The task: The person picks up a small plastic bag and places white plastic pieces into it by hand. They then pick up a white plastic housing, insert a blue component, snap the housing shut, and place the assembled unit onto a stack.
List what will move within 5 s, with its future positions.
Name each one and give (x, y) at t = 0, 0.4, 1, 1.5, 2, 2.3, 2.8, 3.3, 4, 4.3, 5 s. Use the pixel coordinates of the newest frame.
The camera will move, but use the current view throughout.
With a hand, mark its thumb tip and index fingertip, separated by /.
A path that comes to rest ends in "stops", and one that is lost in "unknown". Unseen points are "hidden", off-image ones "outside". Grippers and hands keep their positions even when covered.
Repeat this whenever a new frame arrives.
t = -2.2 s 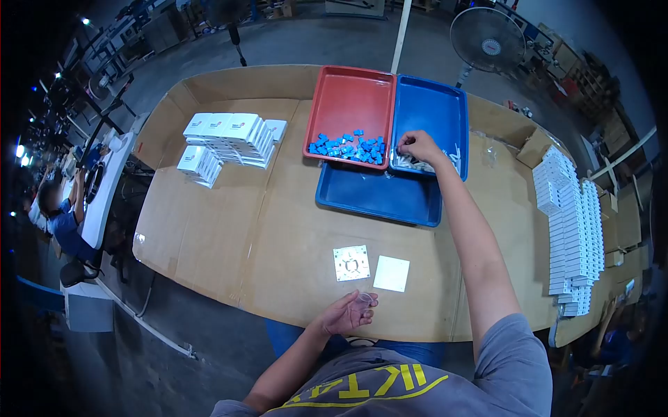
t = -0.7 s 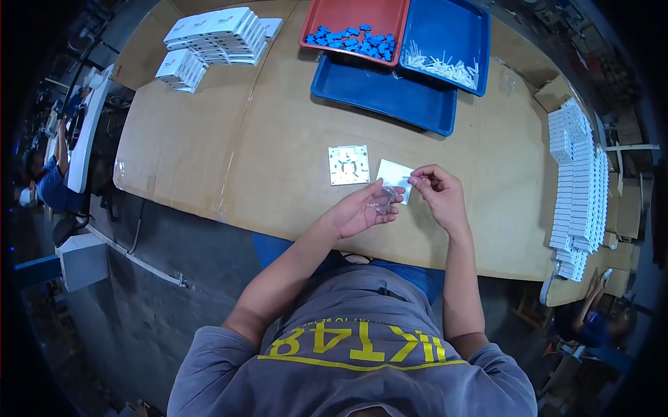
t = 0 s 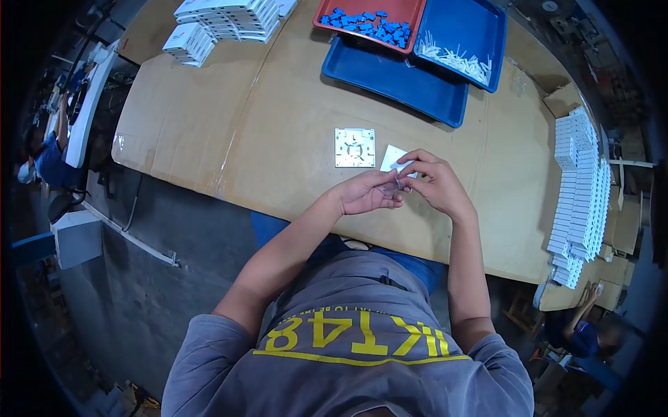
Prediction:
small white plastic piece: hidden hidden hidden hidden (435, 49) (471, 53) (421, 171) (399, 184) hidden hidden hidden
right hand: (406, 179)/(403, 176) (400, 172)/(392, 175) (384, 182)/(388, 189) (446, 67)/(444, 62) (436, 45)/(437, 44) (479, 55)/(476, 53) (426, 172)/(426, 166) (406, 182)/(401, 178) (395, 180)/(391, 183) (426, 140)/(420, 142) (449, 50)/(445, 47)

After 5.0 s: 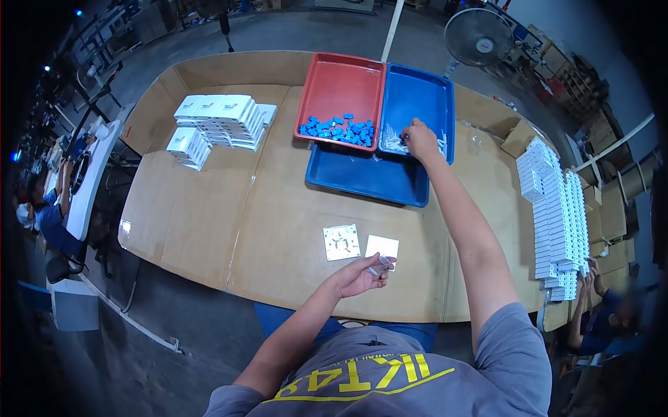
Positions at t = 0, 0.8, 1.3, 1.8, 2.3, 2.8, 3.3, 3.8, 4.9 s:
small white plastic piece: hidden (414, 121) (393, 245) (383, 260) hidden hidden hidden hidden hidden
small white plastic piece: hidden hidden hidden hidden hidden hidden (431, 139) (428, 130) (381, 265)
right hand: (408, 137)/(404, 136) (412, 118)/(411, 117) (401, 240)/(401, 235) (390, 260)/(388, 256) (380, 259)/(375, 260) (411, 204)/(408, 203) (433, 139)/(435, 138) (431, 129)/(432, 128) (388, 267)/(385, 264)

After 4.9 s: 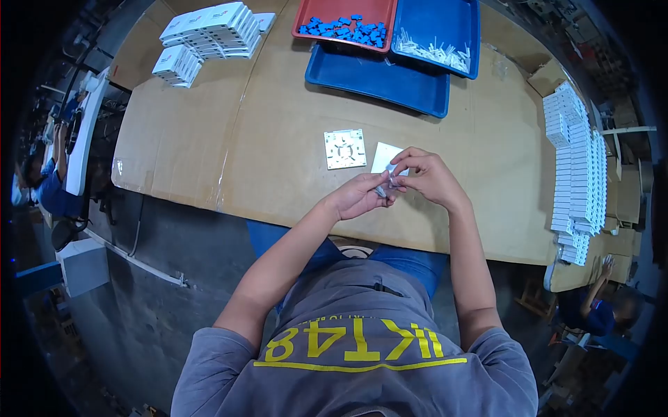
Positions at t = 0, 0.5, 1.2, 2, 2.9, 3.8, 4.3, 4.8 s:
small clear plastic bag: (384, 187) (384, 189) (382, 188) (388, 181) (382, 176) (383, 195) (369, 200) (382, 198)
small white plastic piece: hidden hidden hidden (450, 49) (506, 35) (399, 181) hidden hidden
left hand: (383, 170)/(399, 181) (379, 174)/(396, 181) (384, 171)/(396, 180) (385, 167)/(405, 174) (369, 161)/(399, 162) (371, 178)/(395, 184) (362, 182)/(380, 190) (379, 188)/(390, 190)
right hand: (398, 179)/(395, 176) (392, 177)/(389, 183) (386, 174)/(385, 183) (450, 49)/(460, 52) (519, 36)/(518, 30) (410, 179)/(409, 176) (385, 198)/(381, 196) (395, 185)/(393, 176)

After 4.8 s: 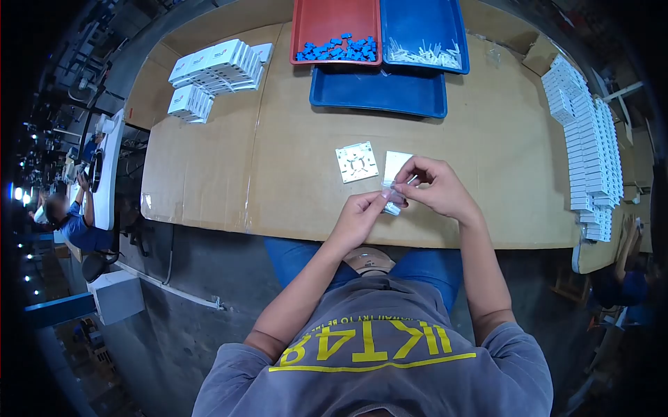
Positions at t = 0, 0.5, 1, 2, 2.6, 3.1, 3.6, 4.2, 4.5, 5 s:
left hand: (388, 193)/(400, 194) (371, 192)/(372, 184) (375, 196)/(375, 189) (372, 199)/(373, 192) (375, 199)/(376, 192) (368, 192)/(373, 188) (380, 188)/(385, 185) (375, 191)/(381, 190) (379, 192)/(381, 190) (380, 193)/(379, 190)
right hand: (401, 189)/(399, 181) (392, 194)/(391, 184) (392, 195)/(392, 191) (384, 198)/(385, 194) (386, 198)/(386, 193) (387, 194)/(386, 190) (401, 189)/(398, 189) (410, 193)/(401, 183) (398, 205)/(395, 179) (390, 197)/(390, 179)

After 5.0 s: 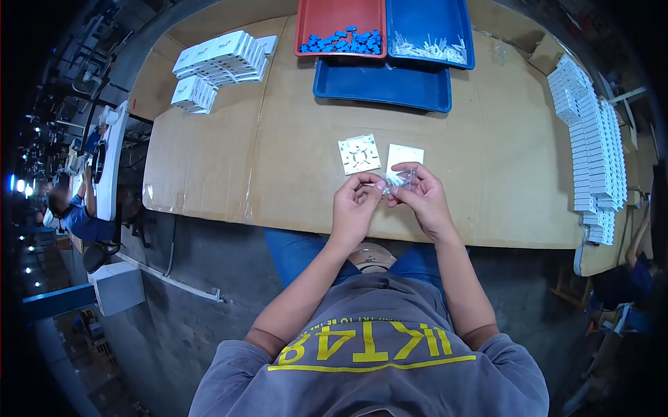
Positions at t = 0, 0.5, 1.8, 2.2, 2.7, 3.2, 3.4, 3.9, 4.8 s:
small clear plastic bag: (396, 182) (392, 180) (374, 184) (371, 184) (365, 157) (361, 155) stops
left hand: (381, 185)/(381, 182) (380, 187)/(375, 180) (362, 182)/(366, 170) (361, 192)/(361, 179) (354, 161)/(353, 154) (350, 160)/(348, 156) (350, 165)/(347, 160) (351, 177)/(346, 164) (349, 177)/(344, 164)
right hand: (392, 188)/(392, 170) (394, 185)/(393, 172) (390, 184)/(384, 174) (385, 190)/(381, 177) (374, 157)/(373, 150) (368, 156)/(368, 152) stops

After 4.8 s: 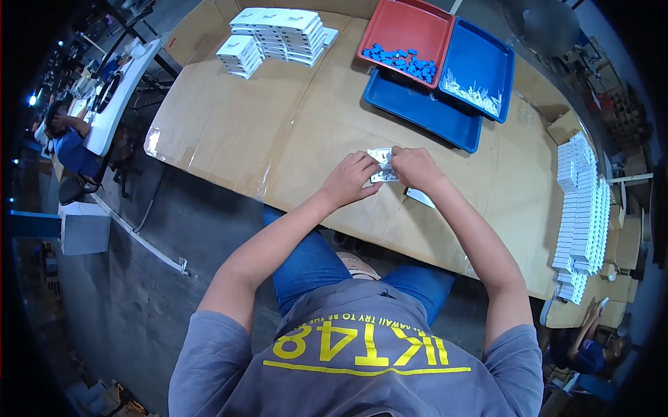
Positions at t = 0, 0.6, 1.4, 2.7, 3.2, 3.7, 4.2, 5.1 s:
small blue component: hidden hidden (399, 52) (471, 107) (393, 172) (381, 155) (375, 153) (377, 149)
left hand: (379, 184)/(378, 170) (378, 181)/(376, 146) (381, 179)/(378, 140) stops
right hand: (401, 167)/(399, 165) (416, 135)/(410, 132) (408, 56)/(398, 49) (468, 118)/(476, 97) (391, 181)/(396, 164) (382, 163)/(385, 149) (379, 158)/(379, 148) (374, 170)/(378, 151)

